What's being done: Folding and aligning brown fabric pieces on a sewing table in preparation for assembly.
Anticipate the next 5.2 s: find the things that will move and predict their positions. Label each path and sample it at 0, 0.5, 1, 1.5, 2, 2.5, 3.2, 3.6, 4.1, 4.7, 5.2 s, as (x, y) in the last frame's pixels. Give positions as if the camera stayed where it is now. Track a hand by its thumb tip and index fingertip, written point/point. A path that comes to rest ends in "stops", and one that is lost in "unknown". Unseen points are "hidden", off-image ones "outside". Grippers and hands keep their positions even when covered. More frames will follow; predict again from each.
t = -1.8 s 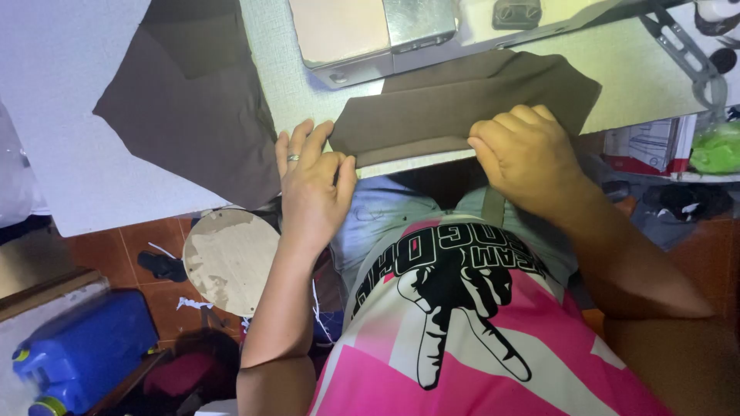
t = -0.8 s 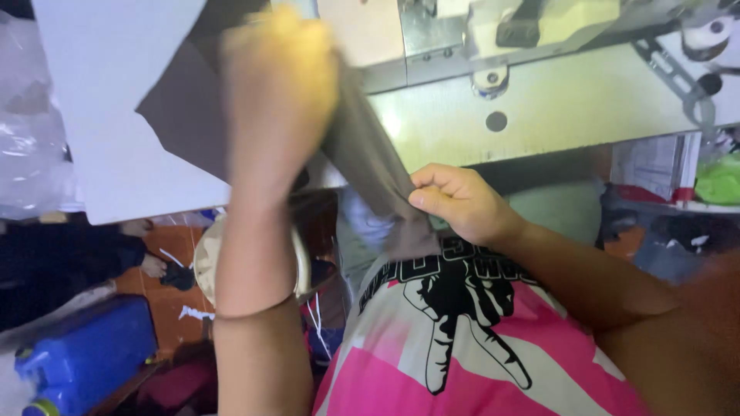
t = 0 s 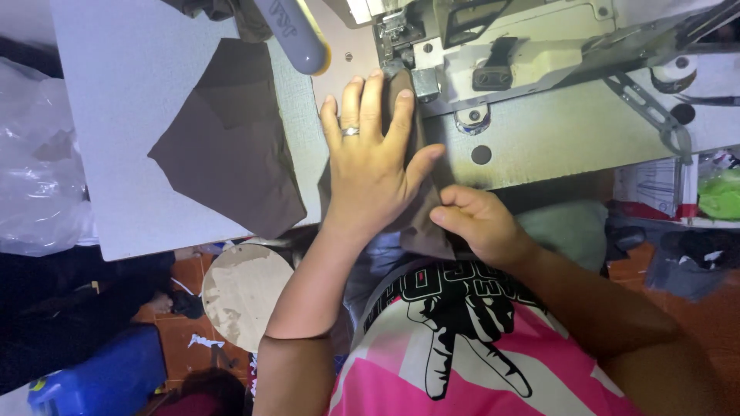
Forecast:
brown fabric piece: (410, 156) (411, 147) (412, 145) (414, 144) (410, 148) (400, 139) (380, 103) (369, 104) (367, 112) (367, 113) (361, 116)
left hand: (440, 147)/(406, 95) (441, 139)/(404, 89) (438, 108)/(397, 63) (444, 101)/(407, 52) (441, 104)/(405, 54) (361, 96)/(369, 66) (348, 152)/(350, 132) (390, 202)/(397, 168) (394, 212)/(393, 186) (397, 221)/(401, 208) (401, 238)/(401, 226)
right hand: (434, 215)/(429, 218) (436, 216)/(434, 221) (434, 199)/(431, 204) (436, 193)/(438, 199) (432, 207)/(432, 207) (439, 227)/(438, 236) (412, 184)/(411, 182) (418, 197)/(413, 207) (421, 220)/(422, 221) (413, 217)/(420, 228) (405, 210)/(394, 204)

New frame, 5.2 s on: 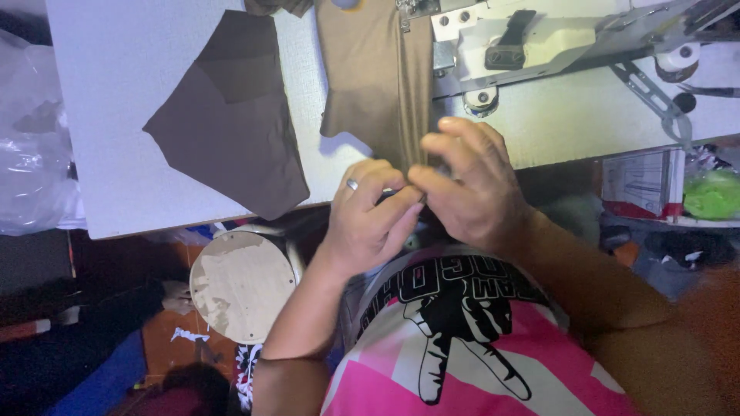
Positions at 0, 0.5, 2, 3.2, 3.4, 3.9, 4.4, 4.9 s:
brown fabric piece: (379, 83) (394, 79) outside outside outside hidden hidden hidden
brown fabric piece: (231, 118) (231, 118) (231, 118) (231, 118) (231, 118) (231, 118) (239, 131) (259, 192)
left hand: (419, 208)/(418, 197) (399, 95)/(378, 70) outside outside (241, 158)/(254, 151) (265, 104)/(258, 77) (233, 78)/(236, 82) (266, 145)/(293, 147)
right hand: (422, 180)/(413, 172) (439, 205)/(429, 200) (447, 116)/(448, 88) (500, 137)/(500, 124) (499, 139)/(499, 128) (496, 143)/(496, 135) (501, 144)/(497, 132) (275, 173)/(252, 144)

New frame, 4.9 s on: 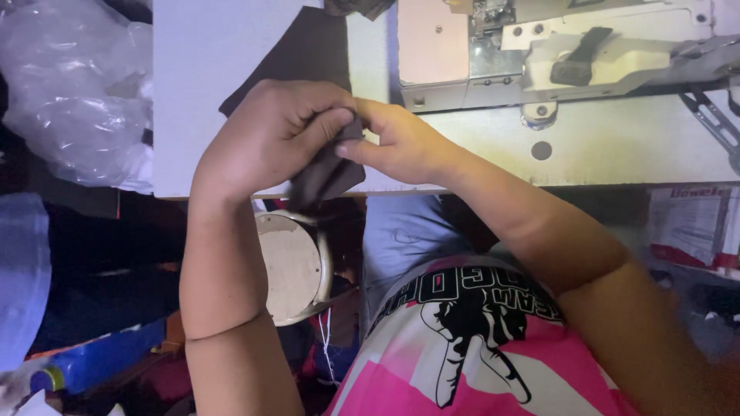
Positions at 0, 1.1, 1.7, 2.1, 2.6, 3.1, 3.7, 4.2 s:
brown fabric piece: (327, 162) (513, 113) (520, 125) (514, 135) (510, 130) (524, 124) (415, 153) (475, 129)
left hand: (350, 114)/(371, 120) (387, 117)/(383, 119) (417, 179)/(408, 157) (418, 181)/(414, 176) (419, 169)/(410, 175) (420, 167)/(416, 163) (347, 110)/(357, 116) (460, 47)/(468, 45)
right hand: (341, 149)/(325, 119) (636, 154)/(596, 135) (543, 182)/(560, 165) (518, 183)/(523, 181) (521, 173)/(527, 175) (521, 168)/(517, 166) (468, 211)/(461, 213) (483, 202)/(486, 209)

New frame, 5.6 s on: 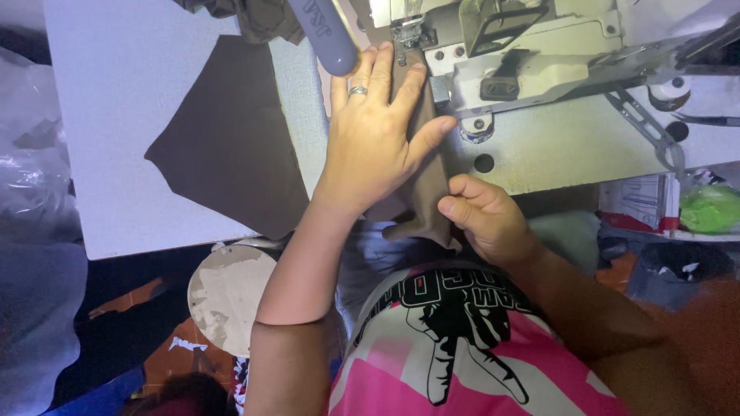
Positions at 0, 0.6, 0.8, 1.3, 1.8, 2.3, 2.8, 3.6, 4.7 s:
brown fabric piece: (416, 156) (414, 164) (411, 156) (391, 136) (383, 100) (374, 110) (374, 122) (372, 130) (376, 88)
left hand: (450, 121)/(419, 65) (449, 117)/(418, 63) (394, 101)/(389, 92) (361, 46)/(355, 56) (361, 155)/(362, 138) (406, 197)/(413, 163) (419, 219)/(419, 206) (417, 237)/(417, 227) (360, 44)/(339, 9)
right hand: (444, 204)/(439, 206) (435, 218)/(431, 219) (440, 229)/(438, 238) (428, 190)/(434, 200) (416, 173)/(421, 173) (435, 192)/(433, 205) (426, 218)/(447, 240) (424, 213)/(431, 184) (415, 154)/(408, 152)

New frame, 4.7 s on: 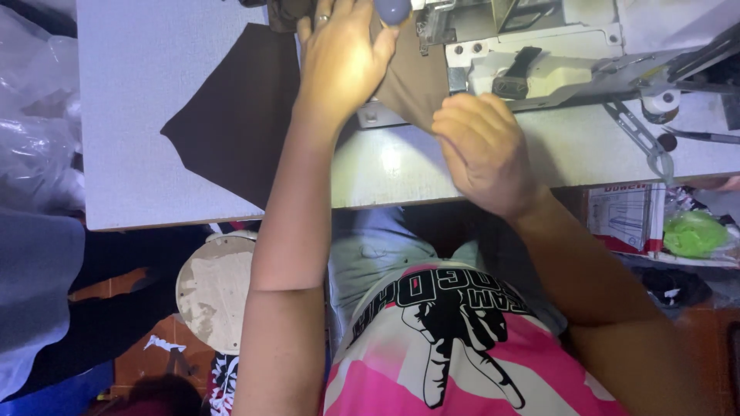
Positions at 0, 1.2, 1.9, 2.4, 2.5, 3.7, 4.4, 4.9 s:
brown fabric piece: (405, 69) (372, 22) hidden hidden hidden hidden hidden hidden
brown fabric piece: (237, 118) (237, 118) (247, 128) (246, 134) (247, 133) (229, 128) (374, 167) (463, 158)
left hand: (392, 31)/outside (281, 176)/(284, 177) (288, 192)/(294, 196) (282, 196)/(287, 194) (282, 196)/(286, 194) (124, 150)/(122, 138) (234, 134)/(238, 114) (375, 197)/(379, 185)
right hand: (440, 129)/(433, 126) (460, 171)/(460, 164) (447, 169)/(444, 161) (292, 194)/(284, 183) (291, 196)/(286, 187) (265, 103)/(239, 82) (489, 134)/(481, 121) (526, 205)/(526, 179)

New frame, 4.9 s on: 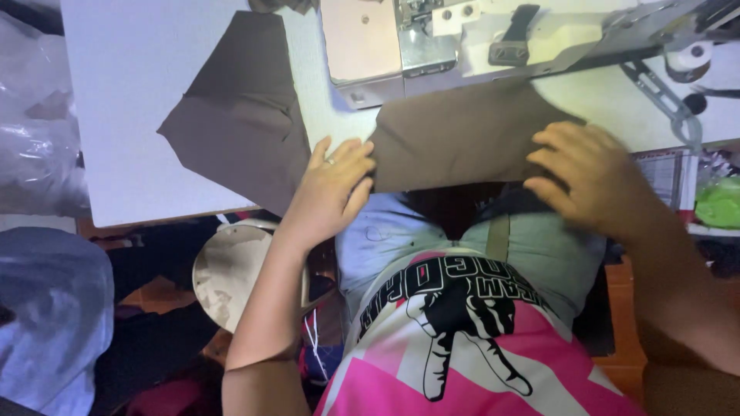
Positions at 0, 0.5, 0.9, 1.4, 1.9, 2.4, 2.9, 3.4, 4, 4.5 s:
brown fabric piece: (462, 136) (468, 131) (466, 128) (468, 127) (470, 125) (393, 145) (416, 124) (422, 111) (429, 105) (422, 108)
left hand: (367, 184)/(371, 171) (385, 193)/(384, 173) (373, 180)/(370, 175) (375, 173)/(367, 177) (382, 185)/(376, 171) (369, 36)/(371, 37) (450, 104)/(417, 48) (454, 74)/(413, 18) (466, 64)/(426, 6) (462, 66)/(427, 7)
right hand: (530, 185)/(531, 156) (483, 183)/(483, 159) (488, 168)/(489, 167) (487, 156)/(488, 154) (475, 171)/(476, 157) (426, 193)/(413, 184) (440, 186)/(432, 186) (444, 173)/(440, 172) (448, 163)/(446, 164) (441, 176)/(439, 180)

